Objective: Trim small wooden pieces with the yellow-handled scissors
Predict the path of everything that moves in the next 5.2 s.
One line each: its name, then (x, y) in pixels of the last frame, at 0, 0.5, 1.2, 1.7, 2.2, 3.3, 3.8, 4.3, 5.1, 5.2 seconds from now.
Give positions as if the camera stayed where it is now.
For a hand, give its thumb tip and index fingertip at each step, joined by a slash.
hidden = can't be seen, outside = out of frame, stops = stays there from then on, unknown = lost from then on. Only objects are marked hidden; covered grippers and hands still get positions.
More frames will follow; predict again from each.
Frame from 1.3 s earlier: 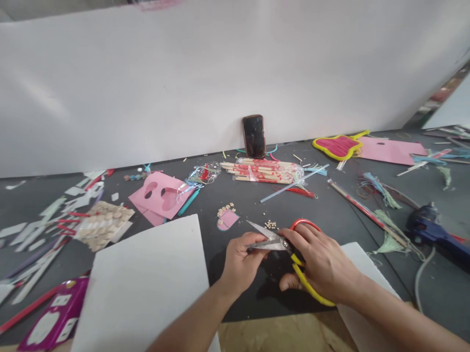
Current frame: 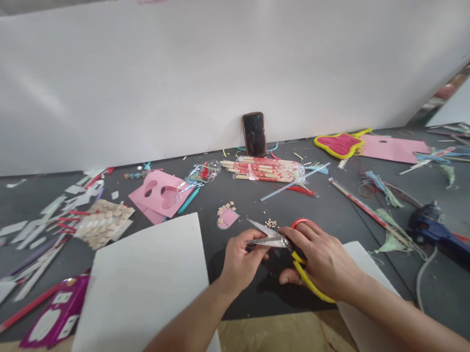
left hand: (271, 239)/(271, 246) (268, 241)/(267, 245) (270, 242)/(272, 248) (267, 242)/(272, 251) (272, 242)/(273, 244) (269, 241)/(273, 248) (270, 245)/(276, 253) (273, 243)/(274, 246) (273, 245)/(277, 253) (274, 245)/(277, 255)
right hand: (279, 273)/(281, 233) (279, 274)/(280, 232) (283, 258)/(286, 243) (279, 284)/(280, 235) (283, 258)/(283, 241) (279, 270)/(280, 236) (277, 285)/(277, 235) (282, 260)/(282, 241) (281, 266)/(283, 245) (282, 262)/(284, 248)

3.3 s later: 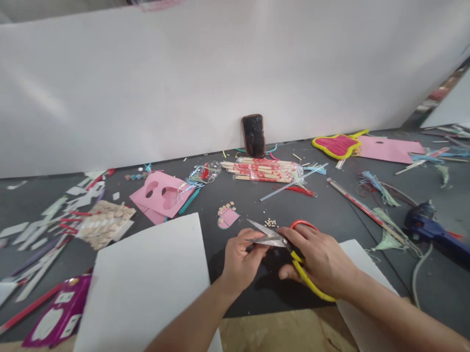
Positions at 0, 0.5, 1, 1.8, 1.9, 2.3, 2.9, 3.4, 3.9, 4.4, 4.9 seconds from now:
yellow and red-handled scissors: (291, 247) (291, 250) (293, 248) (293, 251) (293, 250) (293, 252) (290, 251) (284, 253) (280, 257) (327, 214) (328, 217)
small wooden stick: (267, 244) (267, 248) (273, 245) (272, 247) (271, 247) (267, 248) (266, 248) (262, 243) (262, 236) (253, 224) (242, 216)
left hand: (269, 239)/(273, 247) (270, 243)/(275, 251) (272, 241)/(274, 244) (273, 243)/(276, 251) (273, 243)/(277, 252) (270, 241)/(274, 256) (270, 240)/(276, 248) (267, 237)/(274, 246) (262, 235)/(269, 242) (252, 223)/(258, 229) (241, 215)/(249, 218)
right hand: (278, 267)/(279, 235) (277, 282)/(276, 234) (281, 257)/(281, 240) (280, 263)/(282, 244) (281, 260)/(283, 246) (283, 261)/(285, 249) (277, 264)/(277, 233) (280, 253)/(283, 246) (274, 255)/(282, 253) (318, 220)/(319, 200) (322, 213)/(317, 205)

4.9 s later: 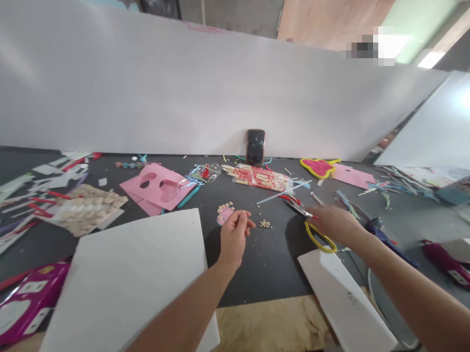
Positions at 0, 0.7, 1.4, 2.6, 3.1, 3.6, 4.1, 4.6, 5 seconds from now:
yellow and red-handled scissors: (314, 220) (307, 219) (307, 219) (313, 222) (341, 209) (279, 226) (280, 229) (278, 229) (278, 232)
small wooden stick: (245, 213) (245, 211) (250, 215) (255, 220) (255, 220) (254, 217) (257, 223) stops
left hand: (245, 212)/(250, 216) (245, 210)/(250, 213) (250, 216)/(253, 215) (258, 223)/(257, 221) (258, 223)/(258, 221) (255, 218)/(256, 216) (259, 222)/(257, 222) stops
right hand: (307, 218)/(303, 212) (255, 212)/(255, 206) (305, 238)/(298, 236) (314, 225)/(314, 214) (331, 211)/(318, 201) (273, 239)/(273, 219) (271, 243)/(271, 222) (269, 244)/(268, 223) (270, 243)/(268, 227)

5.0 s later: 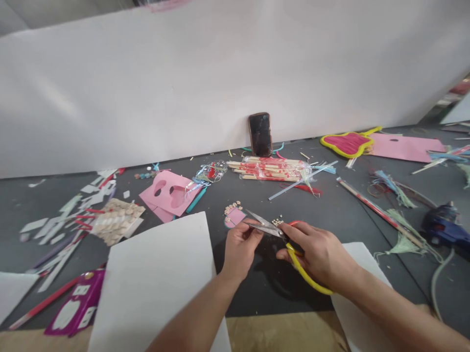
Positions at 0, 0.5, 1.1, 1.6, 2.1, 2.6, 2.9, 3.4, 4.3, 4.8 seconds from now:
yellow and red-handled scissors: (286, 241) (291, 241) (293, 242) (290, 242) (292, 244) (291, 244) (292, 245) (291, 244) (309, 230) (307, 237)
left hand: (264, 226)/(264, 230) (266, 228)/(266, 234) (269, 231)/(268, 231) (266, 230)/(268, 237) (265, 231)/(267, 236) (268, 231)/(268, 239) (267, 233)/(270, 239) (267, 232)/(270, 241) (269, 224)/(267, 217) (267, 232)/(266, 216)
right hand: (279, 251)/(280, 230) (278, 264)/(279, 227) (281, 249)/(282, 232) (278, 266)/(279, 229) (281, 255)/(280, 236) (277, 271)/(279, 227) (280, 270)/(277, 232) (280, 253)/(280, 235) (299, 232)/(293, 213) (296, 248)/(290, 224)

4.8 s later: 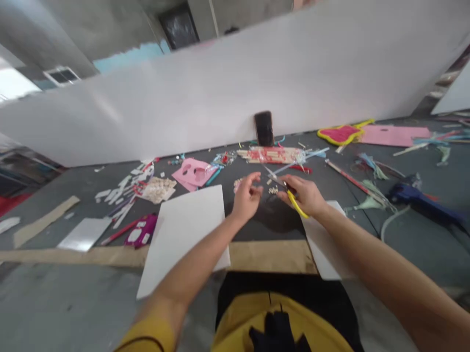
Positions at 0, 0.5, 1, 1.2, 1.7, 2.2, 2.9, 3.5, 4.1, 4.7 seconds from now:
yellow and red-handled scissors: (286, 189) (289, 195) (293, 185) (295, 183) (288, 182) (278, 188) (272, 190) stops
left hand: (260, 188)/(260, 178) (194, 216)/(191, 228) (191, 280)/(186, 246) (198, 273)/(203, 248) (198, 242)/(199, 241) (263, 191)/(262, 187) (258, 190)/(260, 192) (258, 189)/(259, 192) (258, 189)/(259, 192) (260, 190)/(263, 194)
right hand: (278, 196)/(277, 183) (280, 193)/(277, 181) (284, 187)/(282, 178) (286, 185)/(284, 176) (282, 189)/(278, 181) (275, 196)/(272, 188) (268, 209)/(270, 189) (269, 204)/(270, 191) (267, 206)/(271, 191) (270, 202)/(271, 191)

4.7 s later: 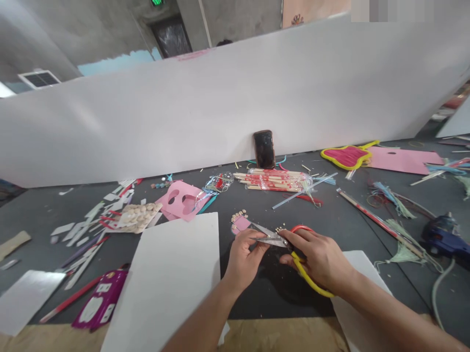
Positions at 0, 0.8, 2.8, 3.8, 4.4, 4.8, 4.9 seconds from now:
yellow and red-handled scissors: (291, 248) (291, 250) hidden (361, 232) stops
rounded white cutout: (223, 331) (223, 331) (223, 331) (223, 331) (223, 331) outside outside
left hand: (268, 238)/(271, 242) (265, 238)/(267, 239) outside/(395, 345) (203, 347)/(204, 296) outside/(202, 302) outside/(190, 311) outside/(190, 318)
right hand: (283, 255)/(280, 234) (278, 266)/(278, 232) unknown

